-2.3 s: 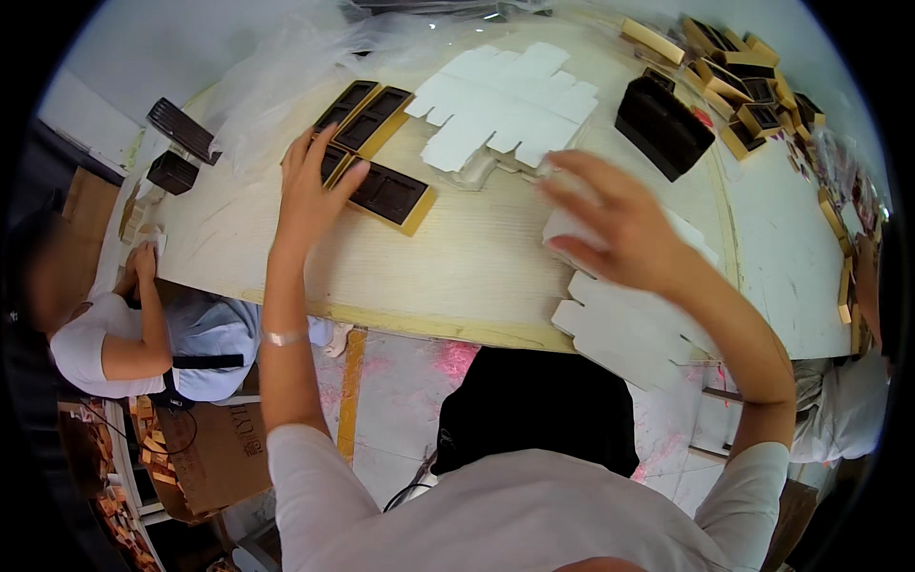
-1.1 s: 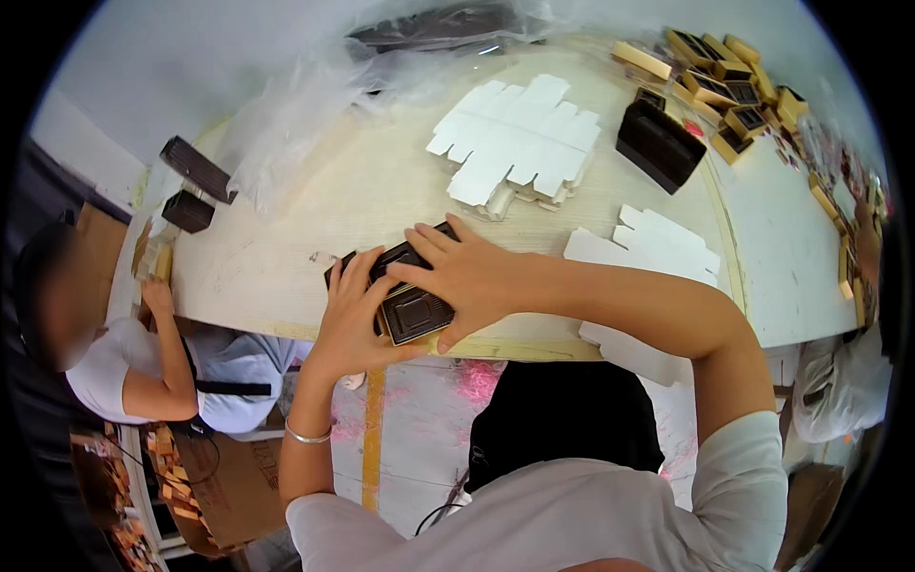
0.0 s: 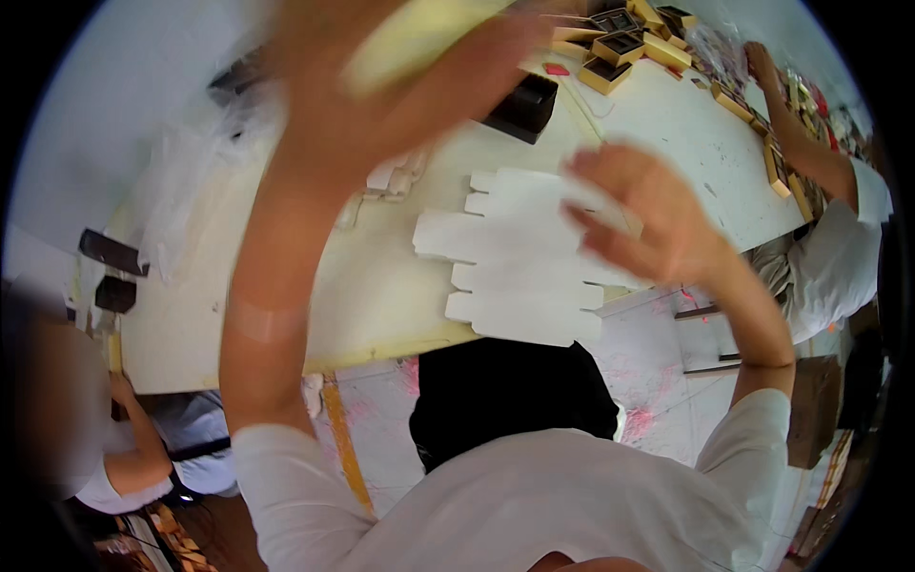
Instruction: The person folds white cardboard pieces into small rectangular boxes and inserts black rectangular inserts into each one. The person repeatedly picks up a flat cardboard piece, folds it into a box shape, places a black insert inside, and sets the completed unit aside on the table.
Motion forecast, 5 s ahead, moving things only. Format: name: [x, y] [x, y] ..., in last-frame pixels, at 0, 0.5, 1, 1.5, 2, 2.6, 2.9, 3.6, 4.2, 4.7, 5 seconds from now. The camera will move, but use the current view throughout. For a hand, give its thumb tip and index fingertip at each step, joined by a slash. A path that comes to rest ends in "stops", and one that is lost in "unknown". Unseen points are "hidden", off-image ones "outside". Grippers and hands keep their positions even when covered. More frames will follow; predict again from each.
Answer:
white and gold cardboard box blank: [522, 257] [518, 254] [510, 249] [508, 247] [507, 232] [525, 289] [503, 265] [439, 258] [481, 270] [509, 289] [506, 280]
stack of flat white cardboard blanks: [522, 262] [519, 259] [517, 274] [517, 274] [517, 274] [547, 296] [534, 258] stops
left hand: [454, 22]/outside [509, 358]/[514, 279] [508, 310]/[499, 293] [506, 304]/[497, 285] [525, 293]/[496, 257] [499, 274]/[503, 224] [496, 263]/[511, 224] [471, 259]/[486, 224] [464, 305]/[490, 285] [504, 377]/[512, 337] [525, 332]/[520, 311]
right hand: [586, 233]/[567, 201] [558, 350]/[548, 301] [577, 297]/[569, 283] [564, 294]/[556, 279] [563, 250]/[564, 250] [601, 348]/[582, 321] [533, 303]/[533, 280] [476, 278]/[478, 265] [524, 321]/[509, 307] [542, 329]/[555, 320] [541, 328]/[559, 317]

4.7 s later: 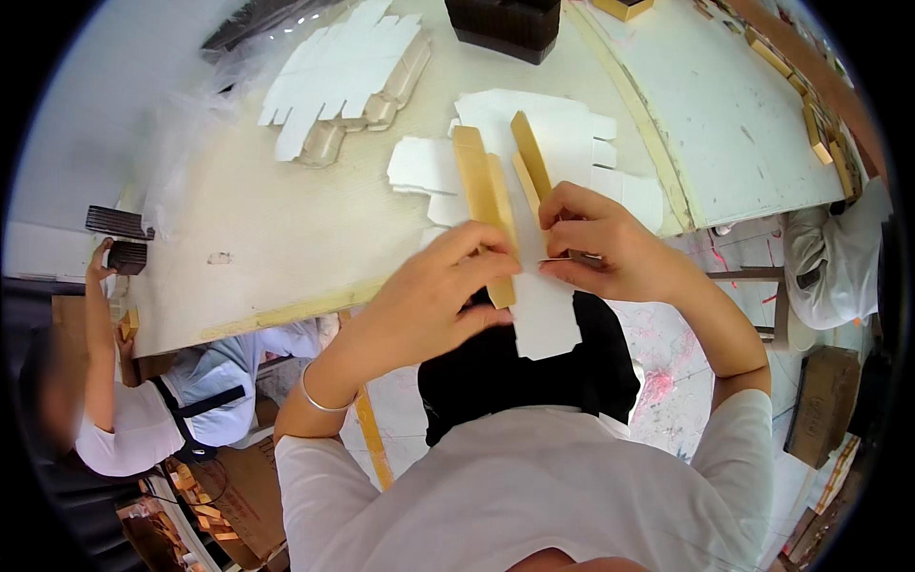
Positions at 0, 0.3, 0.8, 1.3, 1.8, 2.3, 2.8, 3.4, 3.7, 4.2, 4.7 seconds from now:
white and gold cardboard box blank: [518, 222] [513, 212] [513, 203] [510, 188] [515, 196] [465, 210] [478, 201] [454, 197] [460, 206] [461, 202] [462, 197]
left hand: [503, 323]/[514, 275] [532, 271]/[526, 245] [527, 270]/[514, 242] [528, 240]/[506, 195] [500, 269]/[492, 257] [482, 278]/[494, 254] [487, 272]/[477, 261] [480, 259]/[474, 252] [484, 279]/[475, 270] [474, 262]/[461, 243] [481, 269]/[464, 263]
right hand: [552, 270]/[566, 259] [550, 268]/[570, 255] [550, 277]/[547, 251] [543, 256]/[533, 228] [550, 266]/[527, 237] [580, 218]/[558, 196] [533, 266]/[536, 255] [541, 290]/[498, 238] [533, 295]/[518, 277] [503, 276]/[486, 248] [494, 268]/[498, 262]

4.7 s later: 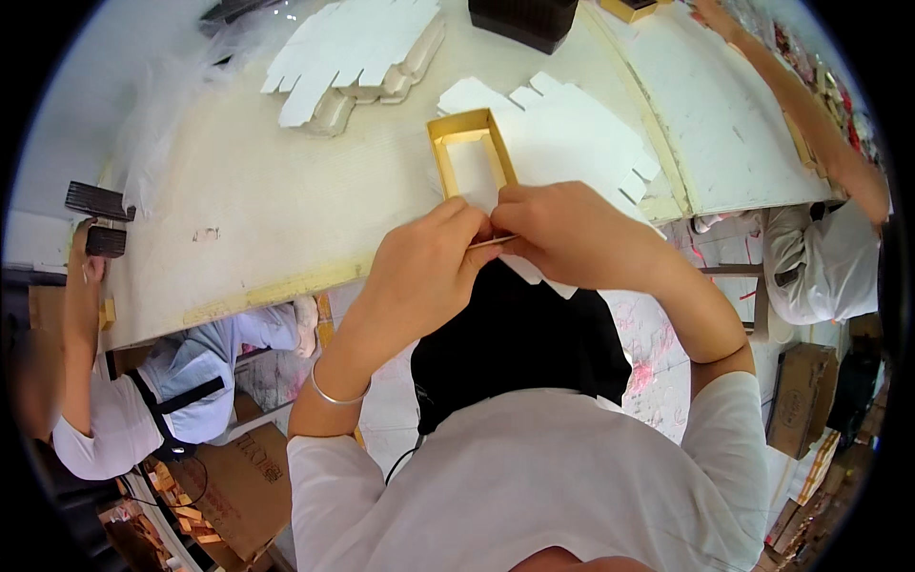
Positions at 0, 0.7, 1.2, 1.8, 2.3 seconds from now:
white and gold cardboard box blank: [476, 176] [454, 183] [539, 193] [537, 208] [530, 207]
black plastic insert tray: hidden outside [580, 181] [539, 187] [532, 190]
left hand: [494, 248]/[477, 242] [416, 229]/[406, 125] [511, 238]/[488, 142] [496, 240]/[500, 150] [488, 247]/[495, 153]
right hand: [506, 248]/[509, 242] [554, 0]/outside [635, 135]/[608, 154] [616, 222]/[589, 183] [605, 200]/[580, 182]

